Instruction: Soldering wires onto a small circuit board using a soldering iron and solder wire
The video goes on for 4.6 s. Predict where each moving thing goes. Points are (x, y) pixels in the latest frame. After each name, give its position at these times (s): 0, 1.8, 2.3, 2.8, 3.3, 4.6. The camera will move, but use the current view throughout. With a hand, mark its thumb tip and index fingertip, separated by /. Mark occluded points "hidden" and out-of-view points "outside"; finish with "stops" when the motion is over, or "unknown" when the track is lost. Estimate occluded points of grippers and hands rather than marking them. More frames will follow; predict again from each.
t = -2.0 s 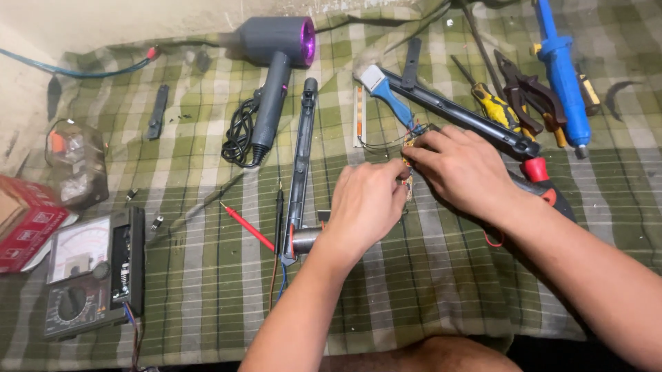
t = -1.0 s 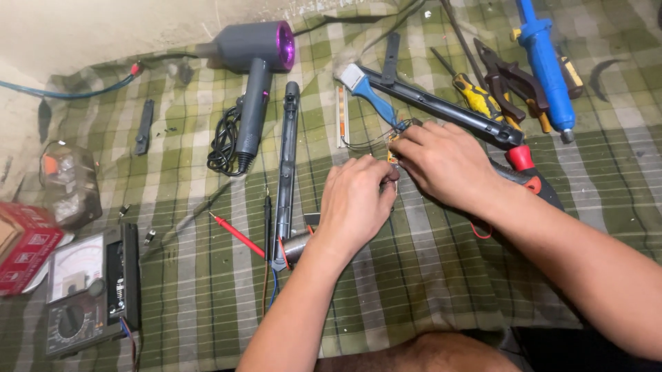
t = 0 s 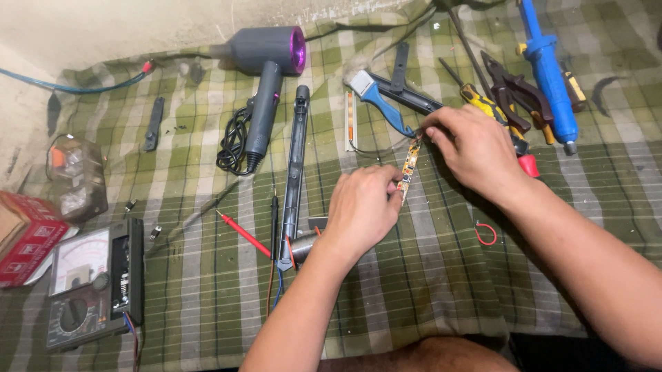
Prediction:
orange soldering iron: hidden (654, 23) (531, 101) (528, 103) (527, 103) (511, 200)
small narrow circuit board: (410, 169) (398, 181) (399, 179) stops
left hand: (397, 194)/(401, 181) (395, 154)/(395, 152) (386, 169)/(389, 173) (395, 162)/(390, 170) (395, 162)/(390, 169) (403, 160)/(396, 166)
right hand: (430, 132)/(428, 126) outside/(637, 40) (526, 92)/(519, 99) (519, 95)/(514, 102) (519, 95)/(515, 101) (509, 204)/(508, 196)

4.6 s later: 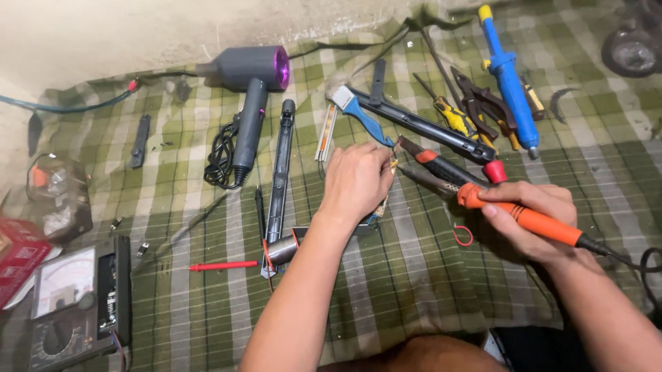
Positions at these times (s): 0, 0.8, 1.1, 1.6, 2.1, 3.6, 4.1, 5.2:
orange soldering iron: (490, 204) (487, 214) (486, 214) (486, 215) (487, 216) (480, 210) stops
left hand: (388, 169)/(382, 175) (387, 167)/(382, 175) (387, 167)/(381, 176) (387, 167)/(383, 176) (388, 167)/(383, 176) (379, 159)/(380, 162) stops
right hand: (488, 207)/(486, 199) (479, 221)/(478, 210) (479, 222)/(479, 212) (478, 224)/(477, 213) (478, 223)/(479, 214) (473, 222)/(471, 206) (468, 220)/(466, 203) (472, 214)/(472, 202)

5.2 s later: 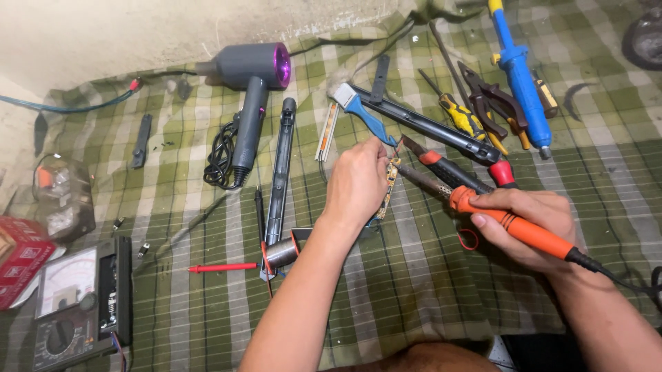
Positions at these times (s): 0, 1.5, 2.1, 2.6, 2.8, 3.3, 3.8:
orange soldering iron: (484, 209) (632, 147) (623, 144) outside outside (645, 120) (619, 106)
small narrow circuit board: (389, 188) (390, 173) stops
left hand: (380, 159)/(380, 163) (373, 212)/(350, 142) (365, 168)/(362, 171) (444, 144)/(439, 141) outside (290, 163)/(282, 148) (277, 272)/(252, 242)
right hand: (476, 218)/(476, 205) (654, 140)/(643, 140) (659, 139)/(640, 141) outside outside (661, 144)/(640, 121) (635, 130)/(609, 133)

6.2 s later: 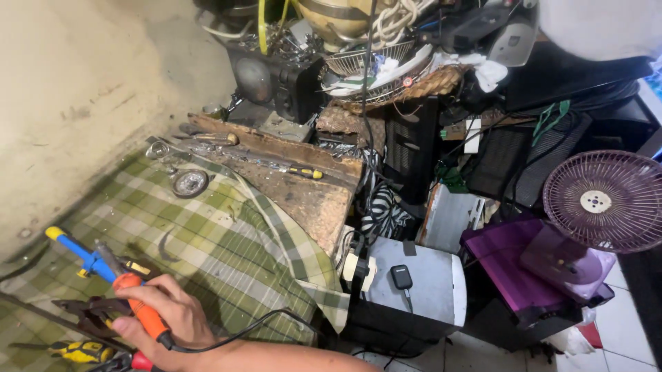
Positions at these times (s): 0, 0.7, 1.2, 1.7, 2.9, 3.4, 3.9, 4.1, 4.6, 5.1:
orange soldering iron: (134, 295) (134, 292) (200, 249) (96, 331) (119, 303) (124, 306) (125, 297) (103, 347) outside outside
right hand: (120, 323)/(119, 293) (118, 326)/(120, 292) (192, 263)/(194, 250) (91, 351)/(95, 320) (115, 313)/(120, 292) (116, 317)/(123, 294) (137, 307)/(132, 281) (118, 357)/(114, 325) outside/(95, 356) outside

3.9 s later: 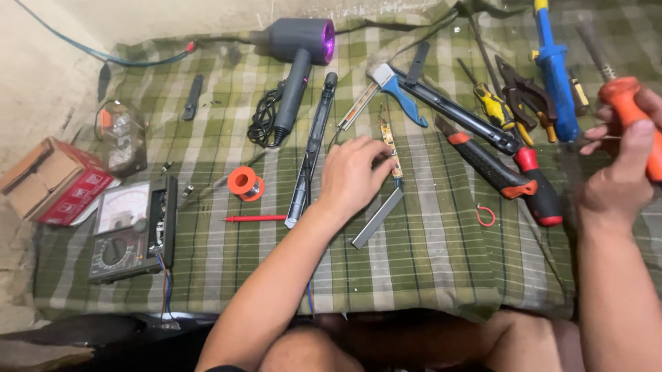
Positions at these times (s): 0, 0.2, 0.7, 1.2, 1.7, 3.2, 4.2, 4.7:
orange soldering iron: (627, 103) (578, 122) (557, 130) (549, 149) (544, 146) (544, 162) (639, 127) (513, 150)
small narrow circuit board: (391, 149) (390, 150) (383, 153) (381, 153) (380, 140) hidden hidden hidden
right hand: (643, 122)/(637, 97) (596, 141)/(594, 115) (575, 147)/(568, 122) (565, 159)/(556, 137) (564, 159)/(549, 140) (525, 178)/(545, 156) (611, 144)/(652, 112) (519, 171)/(514, 151)

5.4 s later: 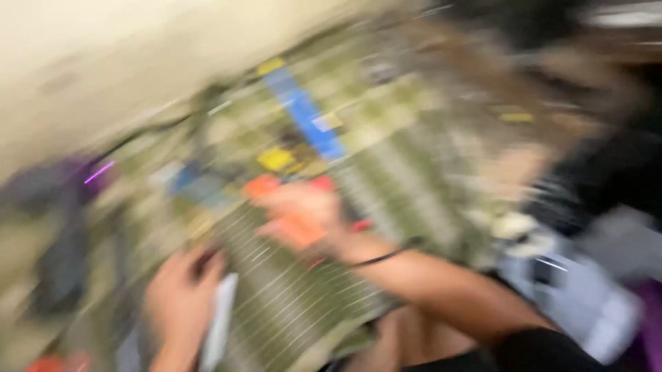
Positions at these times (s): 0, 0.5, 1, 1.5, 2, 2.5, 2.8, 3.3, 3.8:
orange soldering iron: (277, 204) (283, 219) (281, 225) (272, 236) (267, 239) stops
left hand: (217, 260)/(212, 251) (186, 273)/(188, 265) (187, 271)/(189, 264) (185, 273)/(187, 263) (183, 277)/(184, 266) stops
right hand: (259, 236)/(256, 206) (290, 207)/(291, 208) (286, 212)/(282, 215) (273, 225)/(268, 225) (268, 228)/(264, 230) stops

